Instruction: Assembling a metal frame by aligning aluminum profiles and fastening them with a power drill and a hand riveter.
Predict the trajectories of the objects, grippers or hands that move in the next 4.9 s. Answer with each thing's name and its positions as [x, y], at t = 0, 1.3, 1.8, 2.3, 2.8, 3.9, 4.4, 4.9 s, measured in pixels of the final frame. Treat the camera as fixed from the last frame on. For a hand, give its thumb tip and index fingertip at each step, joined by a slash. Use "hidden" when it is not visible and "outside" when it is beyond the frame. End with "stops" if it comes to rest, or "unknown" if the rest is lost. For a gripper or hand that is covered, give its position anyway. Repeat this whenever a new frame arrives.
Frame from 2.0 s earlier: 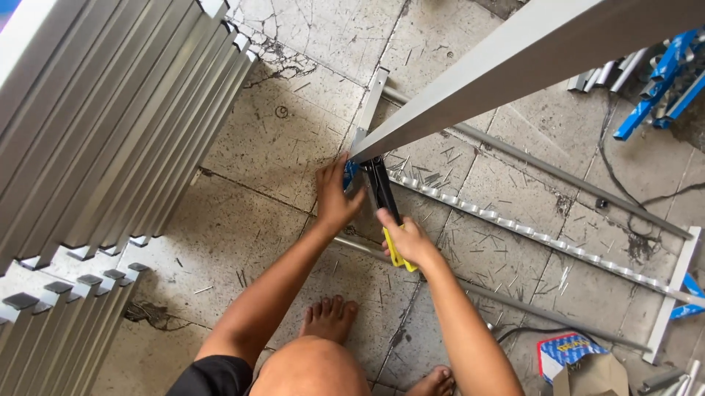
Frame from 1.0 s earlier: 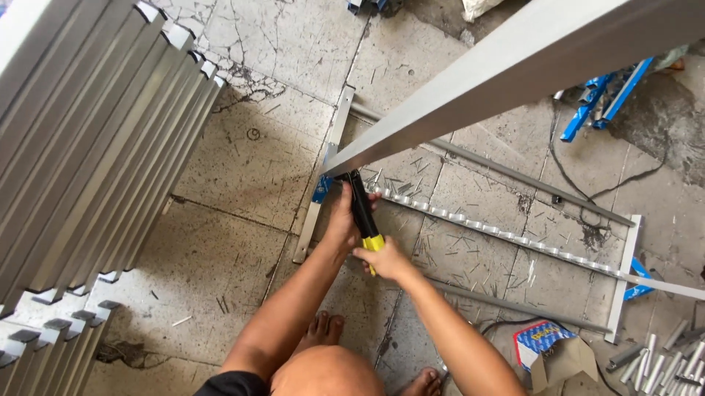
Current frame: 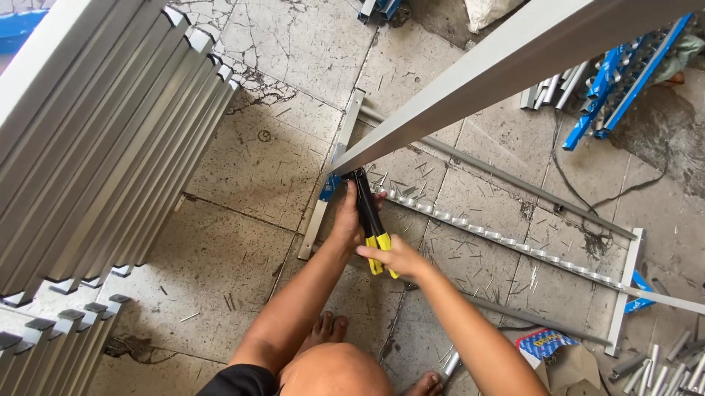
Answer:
hand riveter with yellow grips: [371, 221] [393, 361] [395, 351] [403, 337] [390, 330] [355, 284] [349, 264] [348, 273]
blind rivet: hidden hidden hidden [445, 304] [426, 286] hidden hidden hidden
left hand: [347, 179]/[363, 194] [384, 364]/[392, 343] [387, 359]/[395, 340] [396, 337]/[406, 321] [386, 336]/[397, 315] [345, 262]/[341, 260] [315, 245]/[342, 243] [311, 247]/[342, 260]
right hand: [364, 247]/[377, 252] [528, 366]/[532, 361] [540, 351]/[546, 352] [457, 300]/[453, 295] [431, 282]/[425, 274] [358, 299]/[354, 304] [353, 292]/[372, 281] [360, 313]/[370, 306]

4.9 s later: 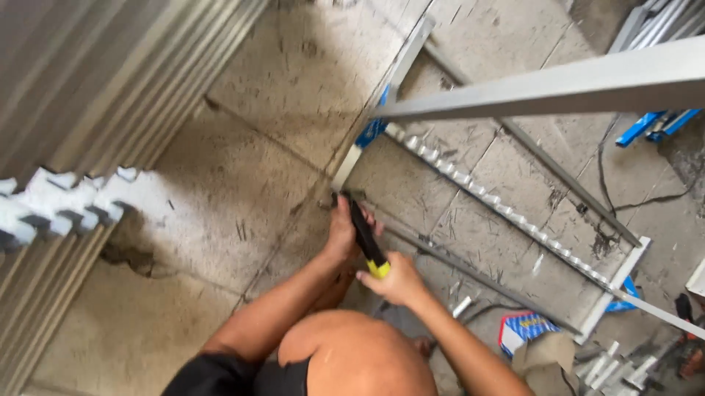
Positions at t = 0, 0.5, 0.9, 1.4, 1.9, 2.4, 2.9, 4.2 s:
hand riveter with yellow grips: [365, 235] [360, 241] [361, 241] [362, 236] [430, 305] [412, 314] [432, 336] [511, 205]
left hand: [334, 198]/[362, 220] [326, 197]/[357, 219] [324, 199]/[357, 220] [339, 196]/[364, 219] [419, 317]/[434, 294] [409, 312]/[415, 298] [432, 323]/[438, 314] [540, 184]/[518, 185]
right hand: [367, 280]/[378, 275] [361, 278]/[374, 277] [365, 296]/[379, 283] [367, 284]/[375, 278] [545, 380]/[543, 385] [538, 382]/[541, 370] [607, 392]/[600, 380] [517, 232]/[482, 227]

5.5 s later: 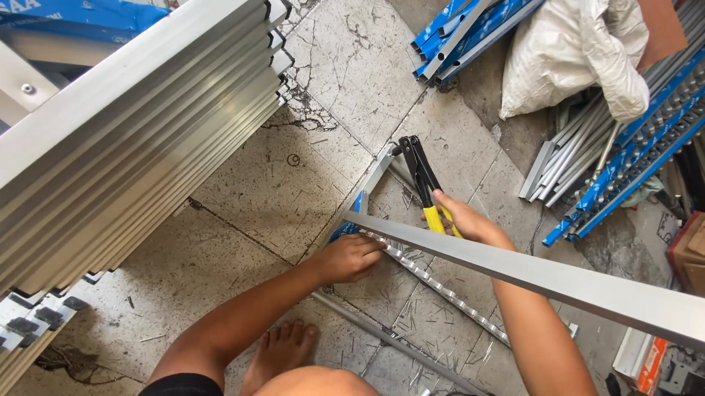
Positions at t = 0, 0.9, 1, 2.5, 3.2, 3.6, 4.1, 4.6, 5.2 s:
hand riveter with yellow grips: [425, 187] [408, 184] [406, 184] [414, 189] [576, 271] outside outside outside outside
left hand: [373, 263]/[377, 256] [390, 157]/[407, 167] [388, 156]/[403, 172] [387, 157]/[409, 173] [571, 243]/[588, 246] [389, 321]/[419, 306] [297, 208]/[278, 210] outside outside
right hand: [433, 194]/[431, 215] [399, 229]/[409, 223] [405, 236]/[418, 232] [403, 229]/[418, 229] [540, 335]/[534, 330] outside outside outside outside

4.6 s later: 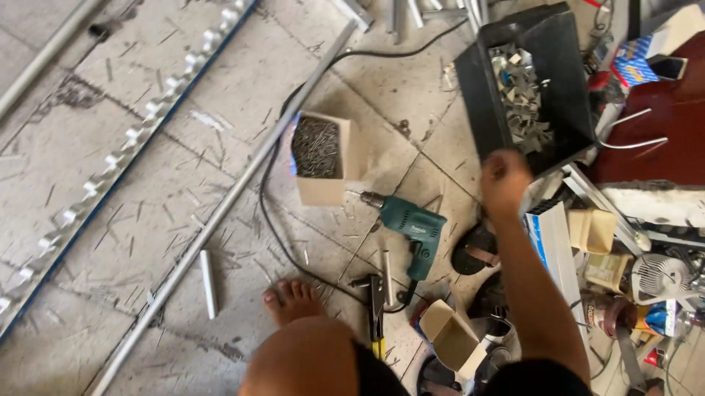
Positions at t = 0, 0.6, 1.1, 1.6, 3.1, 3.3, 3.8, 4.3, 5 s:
left hand: [279, 296]/[276, 292] [262, 320]/[268, 320] outside outside outside outside outside outside outside
right hand: [491, 166]/[493, 157] [509, 174]/[513, 174] unknown

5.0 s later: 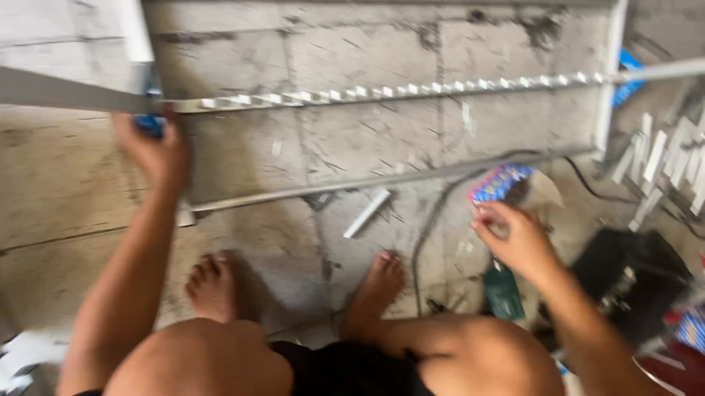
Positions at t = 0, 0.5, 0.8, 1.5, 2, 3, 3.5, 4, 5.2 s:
teal corded power drill: [502, 293] [514, 271] [502, 274] [357, 128] [218, 89] [221, 88] [208, 77] [196, 70] [241, 111]
small metal angle bracket: [161, 107] [151, 105] [144, 110] [147, 122] [143, 110] [158, 117] [155, 117] stops
left hand: [167, 111]/[132, 103] [153, 108]/[130, 104] [169, 112]/[122, 103] [154, 117]/[145, 128] [148, 113]/[138, 113] [163, 125]/[151, 120] [168, 123]/[149, 120] [164, 120]/[151, 122] [161, 116]/[148, 122]
right hand: [477, 228]/[477, 211] [521, 285]/[518, 298] [359, 269]/[369, 257] [385, 169]/[363, 145] [263, 128]/[253, 90] [267, 127]/[257, 92] [254, 116]/[243, 65] [246, 113]/[238, 63] [267, 147]/[271, 110]

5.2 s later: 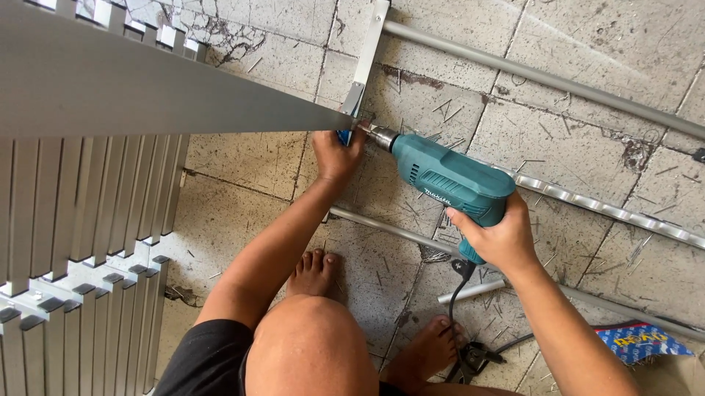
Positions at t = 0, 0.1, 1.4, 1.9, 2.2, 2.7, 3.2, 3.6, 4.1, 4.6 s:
teal corded power drill: [453, 183] [450, 183] [447, 188] [483, 194] [498, 193] [475, 191] [448, 182] [445, 180] [448, 181] [450, 184]
right hand: [445, 212]/[469, 182] [444, 213]/[469, 183] [435, 214]/[466, 188] [474, 231]/[505, 200] [490, 234]/[521, 204] [464, 226]/[494, 198] [445, 215]/[469, 183] [437, 211]/[466, 181] [436, 212]/[469, 183] [443, 215]/[471, 185]

